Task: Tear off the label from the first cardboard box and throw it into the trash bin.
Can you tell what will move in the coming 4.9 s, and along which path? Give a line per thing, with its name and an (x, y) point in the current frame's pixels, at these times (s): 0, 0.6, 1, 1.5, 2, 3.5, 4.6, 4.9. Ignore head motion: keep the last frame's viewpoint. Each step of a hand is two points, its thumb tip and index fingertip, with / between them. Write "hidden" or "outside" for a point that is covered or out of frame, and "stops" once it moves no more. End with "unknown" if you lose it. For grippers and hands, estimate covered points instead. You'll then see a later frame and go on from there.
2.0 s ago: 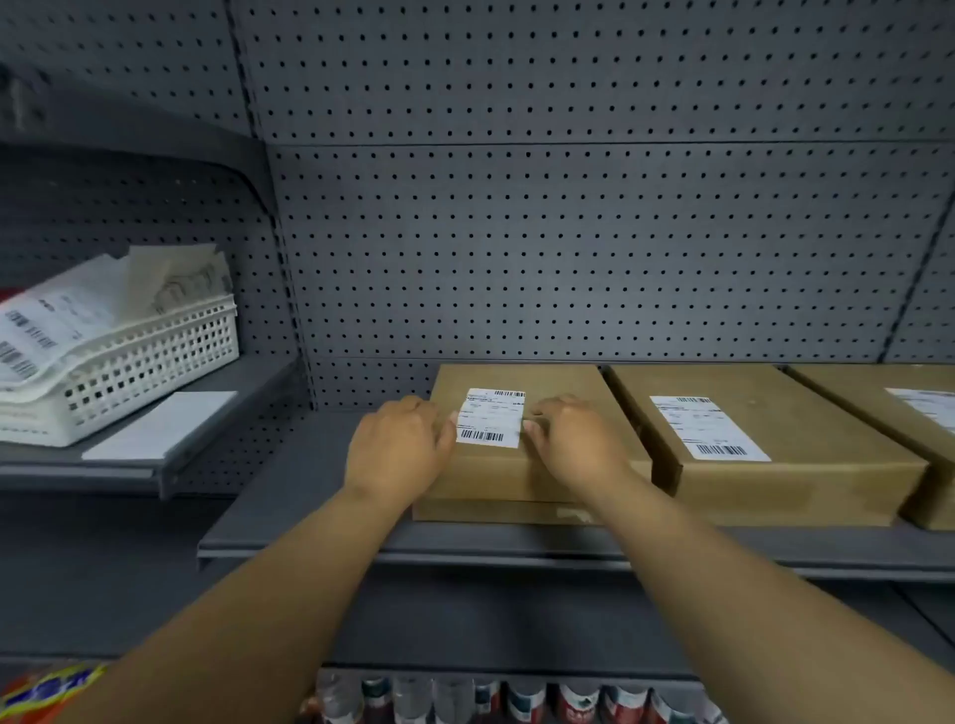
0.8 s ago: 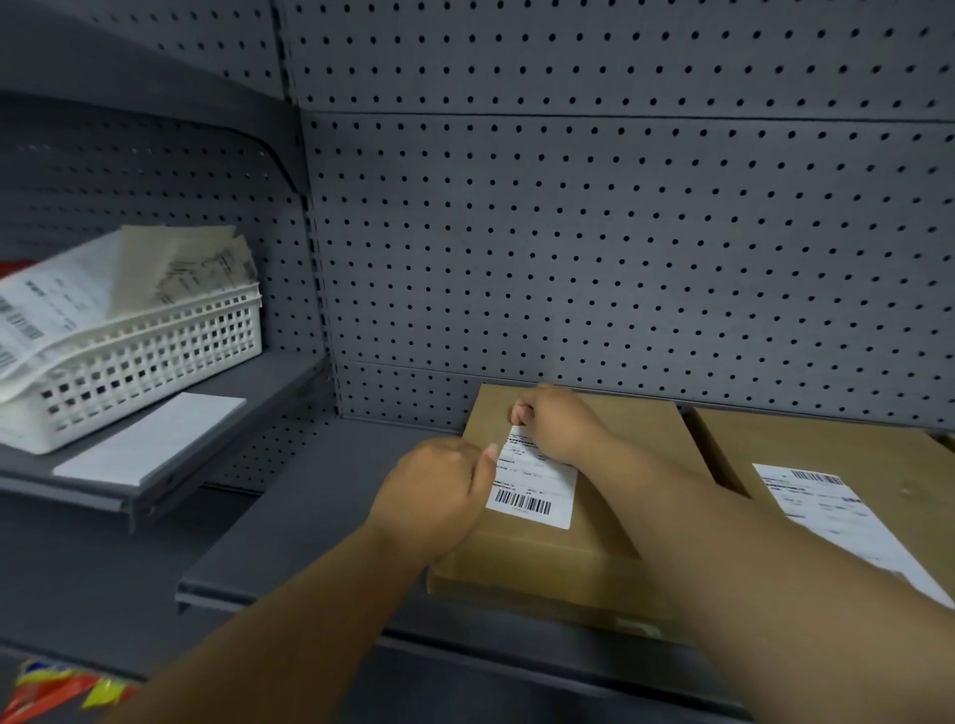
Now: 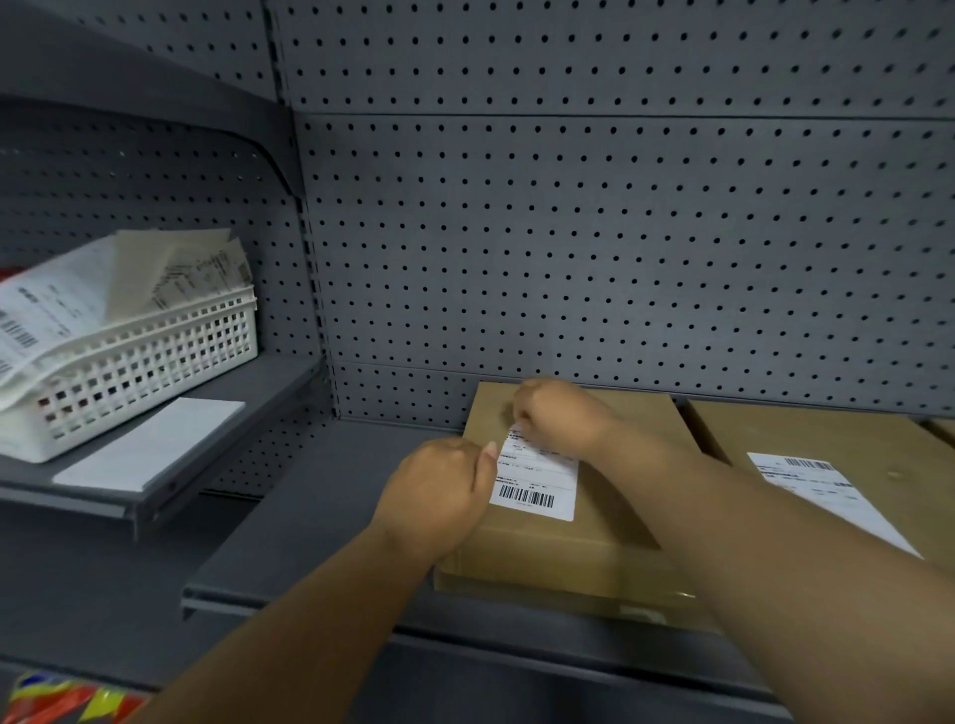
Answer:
left hand: (490, 437)/(475, 479) (490, 437)/(478, 477) (491, 438)/(481, 474) (491, 440)/(479, 477) (491, 439)/(482, 478) (456, 429)/(481, 409) (462, 463)/(451, 480) (458, 466)/(452, 489)
right hand: (527, 416)/(522, 421) (508, 431)/(501, 421) (507, 429)/(511, 434) (517, 427)/(512, 433) (608, 463)/(605, 468) (574, 517)/(562, 498) (566, 499)/(564, 507) (562, 503)/(559, 508)

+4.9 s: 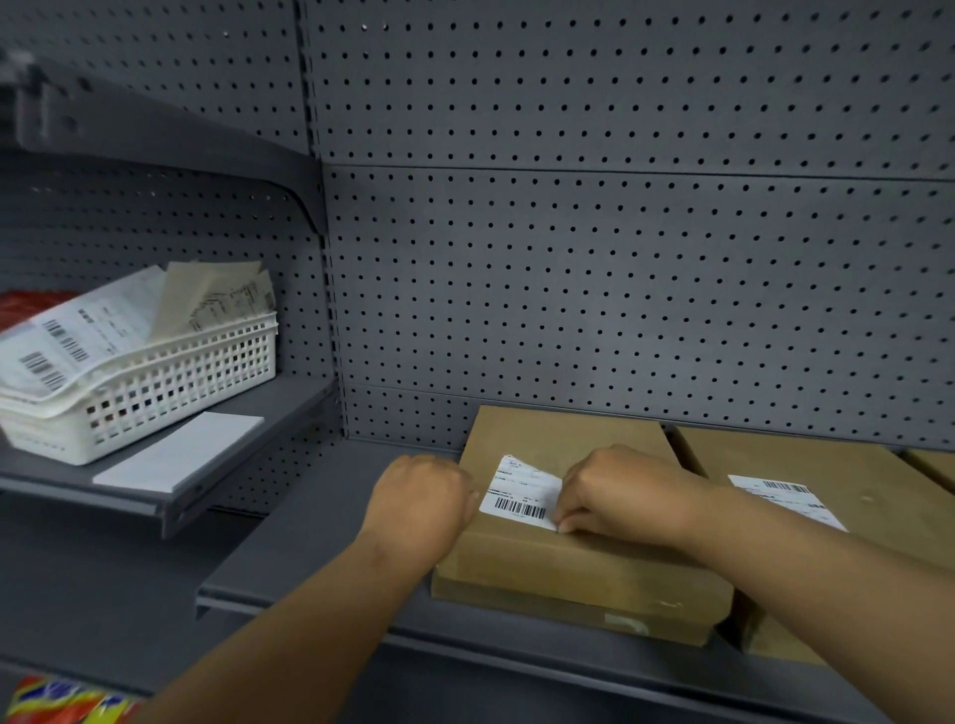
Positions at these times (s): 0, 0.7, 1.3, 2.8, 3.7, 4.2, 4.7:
white shipping label: (522, 494) (519, 493) (516, 491) (503, 419) hidden hidden (326, 464)
left hand: (457, 479)/(451, 501) (456, 485)/(454, 505) (462, 480)/(449, 499) (521, 435)/(500, 370) (424, 414)/(428, 421) (447, 412)/(426, 425) (440, 409)/(419, 424)
right hand: (551, 514)/(549, 520) (556, 510)/(560, 519) (555, 498)/(558, 503) (518, 422)/(521, 418) (511, 480)/(511, 481) (517, 454)/(519, 452) (546, 435)/(551, 446)

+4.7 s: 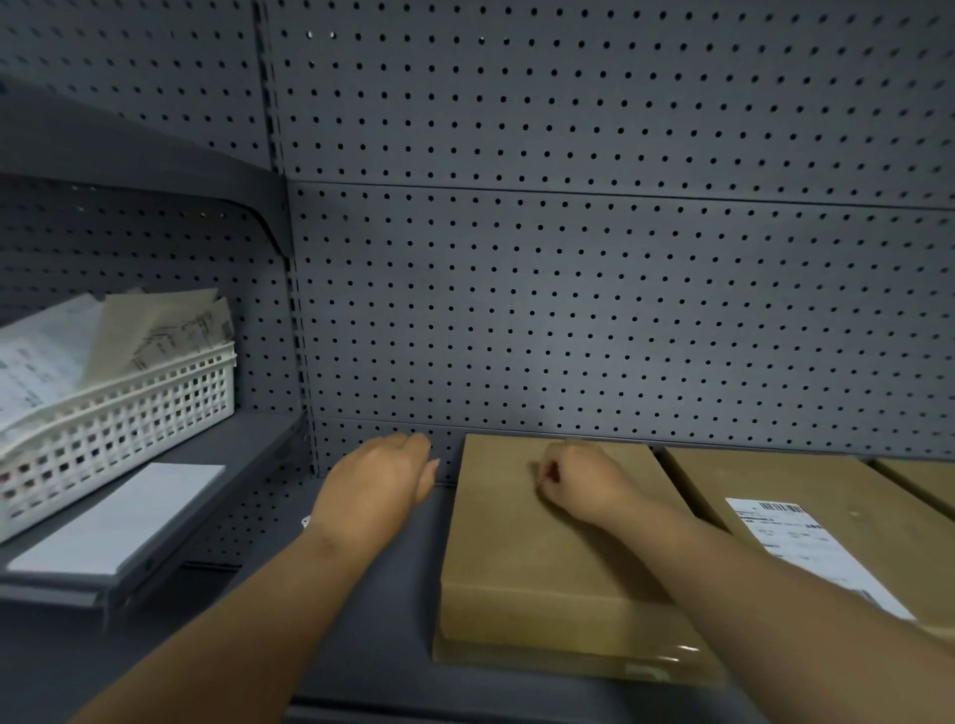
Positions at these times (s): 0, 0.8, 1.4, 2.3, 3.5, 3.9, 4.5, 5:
white shipping label: (306, 521) (303, 519) (312, 527) (262, 560) outside outside outside hidden
left hand: (433, 449)/(409, 467) (431, 453)/(407, 472) (439, 452)/(417, 472) (400, 485)/(376, 508) outside outside outside outside
right hand: (542, 467)/(546, 477) (512, 538)/(509, 538) (517, 532)/(513, 533) (539, 468)/(547, 475) outside outside outside outside

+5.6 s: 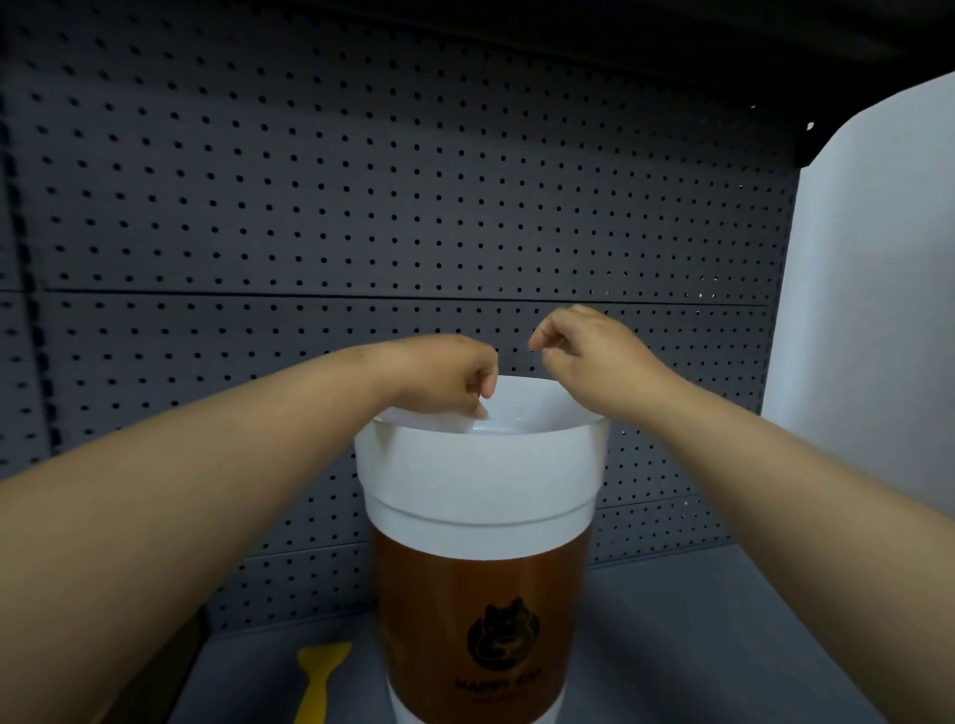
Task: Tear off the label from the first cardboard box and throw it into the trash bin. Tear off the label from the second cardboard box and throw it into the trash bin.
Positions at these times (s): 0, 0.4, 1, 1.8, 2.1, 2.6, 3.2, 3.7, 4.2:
left hand: (484, 409)/(484, 397) (484, 422)/(448, 437) (485, 384)/(461, 406) (264, 366)/(227, 396) outside outside outside outside outside
right hand: (545, 344)/(526, 346) (536, 356)/(519, 361) (535, 364)/(520, 372) (309, 366)/(294, 373) outside outside outside outside outside

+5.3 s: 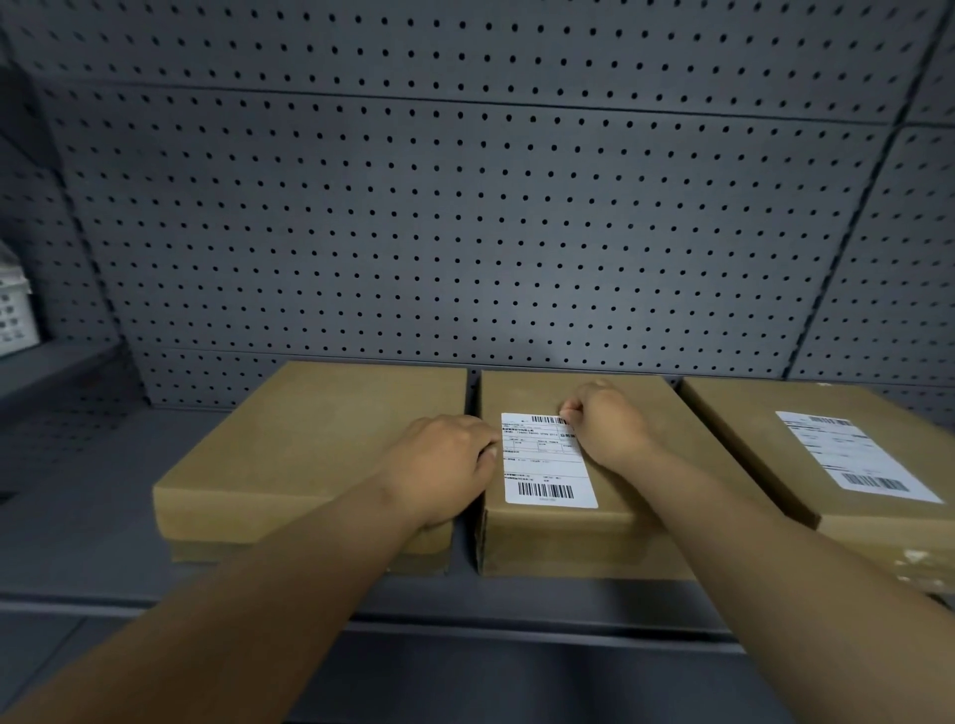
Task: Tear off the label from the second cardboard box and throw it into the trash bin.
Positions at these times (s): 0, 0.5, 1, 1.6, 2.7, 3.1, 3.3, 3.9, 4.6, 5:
white shipping label: (546, 460) (547, 459) (546, 460) (545, 470) (546, 472) (545, 471) (547, 462) (566, 464) (552, 475) (552, 475)
left hand: (492, 442)/(496, 441) (491, 441)/(499, 439) (492, 441)/(495, 442) (490, 441)/(496, 438) (492, 442)/(494, 444) (491, 441)/(495, 441) (492, 441)/(502, 434) (520, 426)/(502, 388) (449, 377)/(468, 365) (479, 412)/(456, 427)
right hand: (575, 410)/(567, 418) (543, 410)/(550, 416) (553, 408)/(555, 416) (496, 410)/(500, 415) (504, 405)/(505, 413) (507, 404)/(505, 411) (549, 434)/(547, 439) (562, 353)/(562, 360) (530, 417)/(524, 411) (506, 490)/(509, 487)

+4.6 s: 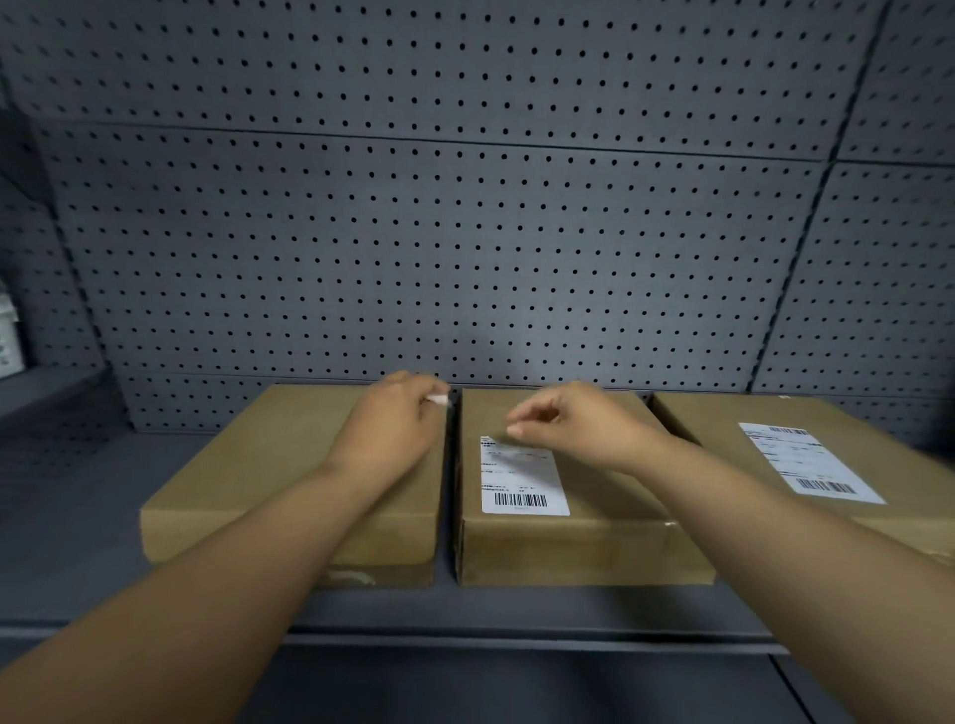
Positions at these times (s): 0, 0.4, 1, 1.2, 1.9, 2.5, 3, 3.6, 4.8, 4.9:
white shipping label: (522, 479) (522, 479) (488, 468) (481, 477) (500, 468) (550, 349) (530, 434) (478, 391) hidden hidden
left hand: (427, 396)/(446, 384) (456, 428)/(435, 443) (460, 465)/(464, 464) (473, 471)/(470, 464) (489, 472)/(489, 464) (485, 449)/(478, 432) (525, 427)/(516, 368) (449, 395)/(447, 400) (457, 396)/(454, 402) (457, 395)/(455, 398)
right hand: (504, 431)/(499, 426) (481, 502)/(485, 500) (498, 494)/(496, 499) (503, 479)/(512, 491) (498, 479)/(514, 489) (558, 339)/(567, 350) (501, 393)/(526, 393) (514, 441)/(512, 439) (505, 450)/(505, 454) (522, 421)/(525, 429)

